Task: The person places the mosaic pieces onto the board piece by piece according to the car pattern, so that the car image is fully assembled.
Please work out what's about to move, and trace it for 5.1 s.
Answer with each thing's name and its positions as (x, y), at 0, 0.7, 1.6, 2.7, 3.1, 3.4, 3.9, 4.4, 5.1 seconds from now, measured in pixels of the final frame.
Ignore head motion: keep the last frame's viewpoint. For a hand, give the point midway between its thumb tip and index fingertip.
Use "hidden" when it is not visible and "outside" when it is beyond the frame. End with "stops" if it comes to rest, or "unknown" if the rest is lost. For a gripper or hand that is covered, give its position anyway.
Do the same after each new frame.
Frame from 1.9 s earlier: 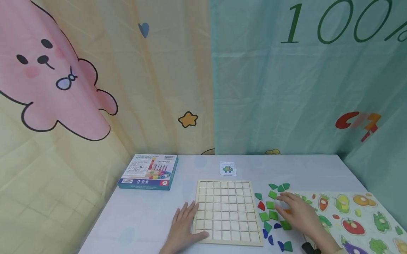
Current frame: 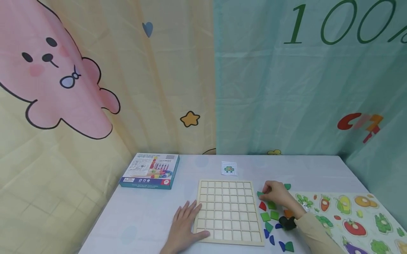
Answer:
dark green quarter-circle tile: (259, 194) (257, 185) (224, 194) (219, 198) stops
right hand: (261, 197) (254, 188) (224, 194) (217, 199) (218, 200) (218, 200) (227, 196) (266, 192) (275, 197)

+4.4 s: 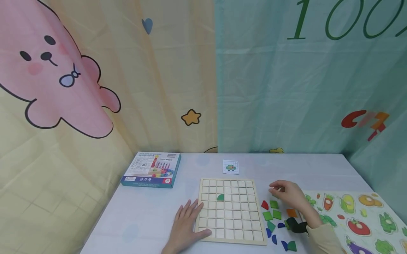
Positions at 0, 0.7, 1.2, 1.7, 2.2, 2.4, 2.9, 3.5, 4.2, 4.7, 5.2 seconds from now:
light green square tile: (276, 194) (277, 194) (276, 193) (271, 194) (243, 193) (235, 194) (227, 196) stops
right hand: (268, 191) (277, 196) (278, 197) (273, 196) (245, 194) (236, 195) (228, 197) (229, 197) (250, 189) (277, 187) (276, 189)

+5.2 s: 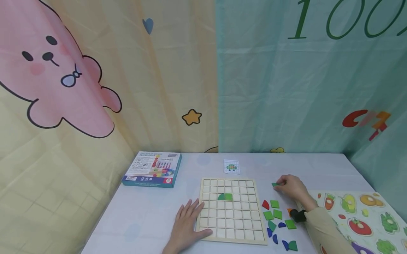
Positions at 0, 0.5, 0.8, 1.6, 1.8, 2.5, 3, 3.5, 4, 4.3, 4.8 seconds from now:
dark green quarter-circle tile: (275, 184) (275, 184) (265, 185) (238, 195) stops
right hand: (277, 188) (276, 187) (265, 188) (238, 197) (236, 198) (236, 198) (238, 201) (254, 193) (280, 192) (287, 191) (285, 190)

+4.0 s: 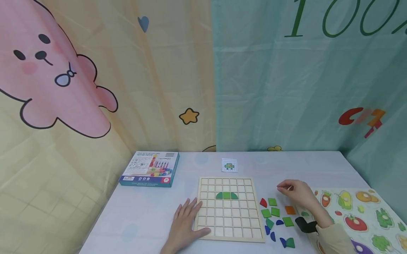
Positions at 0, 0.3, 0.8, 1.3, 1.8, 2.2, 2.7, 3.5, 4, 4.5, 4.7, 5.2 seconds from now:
dark green quarter-circle tile: (282, 185) (282, 185) (282, 184) (274, 189) (273, 190) (269, 189) (241, 195) (212, 205) stops
right hand: (278, 190) (285, 189) (283, 188) (277, 191) (276, 192) (269, 192) (241, 196) (212, 204) stops

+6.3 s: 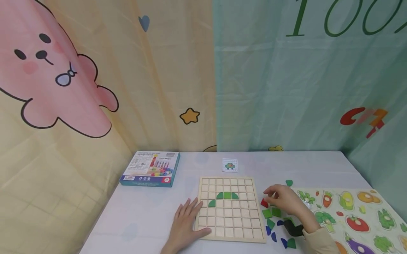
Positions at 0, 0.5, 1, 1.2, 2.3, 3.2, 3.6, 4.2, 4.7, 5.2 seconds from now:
light green square tile: (273, 201) (273, 201) (272, 199) (273, 200) (273, 200) (228, 202) (219, 203) stops
right hand: (264, 199) (268, 203) (268, 203) (268, 203) (271, 201) (228, 202) (220, 204) (220, 203) (220, 204) (240, 200)

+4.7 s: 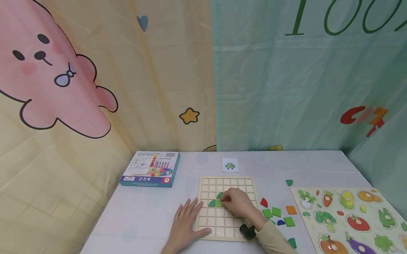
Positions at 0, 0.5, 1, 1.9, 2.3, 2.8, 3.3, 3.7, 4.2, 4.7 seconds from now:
orange square tile: (291, 210) (291, 210) (291, 210) (288, 208) (285, 207) (284, 204) (262, 194) (240, 199) (229, 203) (227, 203)
right hand: (220, 204) (240, 200) (278, 204) (288, 209) (286, 209) (283, 205) (261, 197) (239, 200) (228, 204) (227, 203)

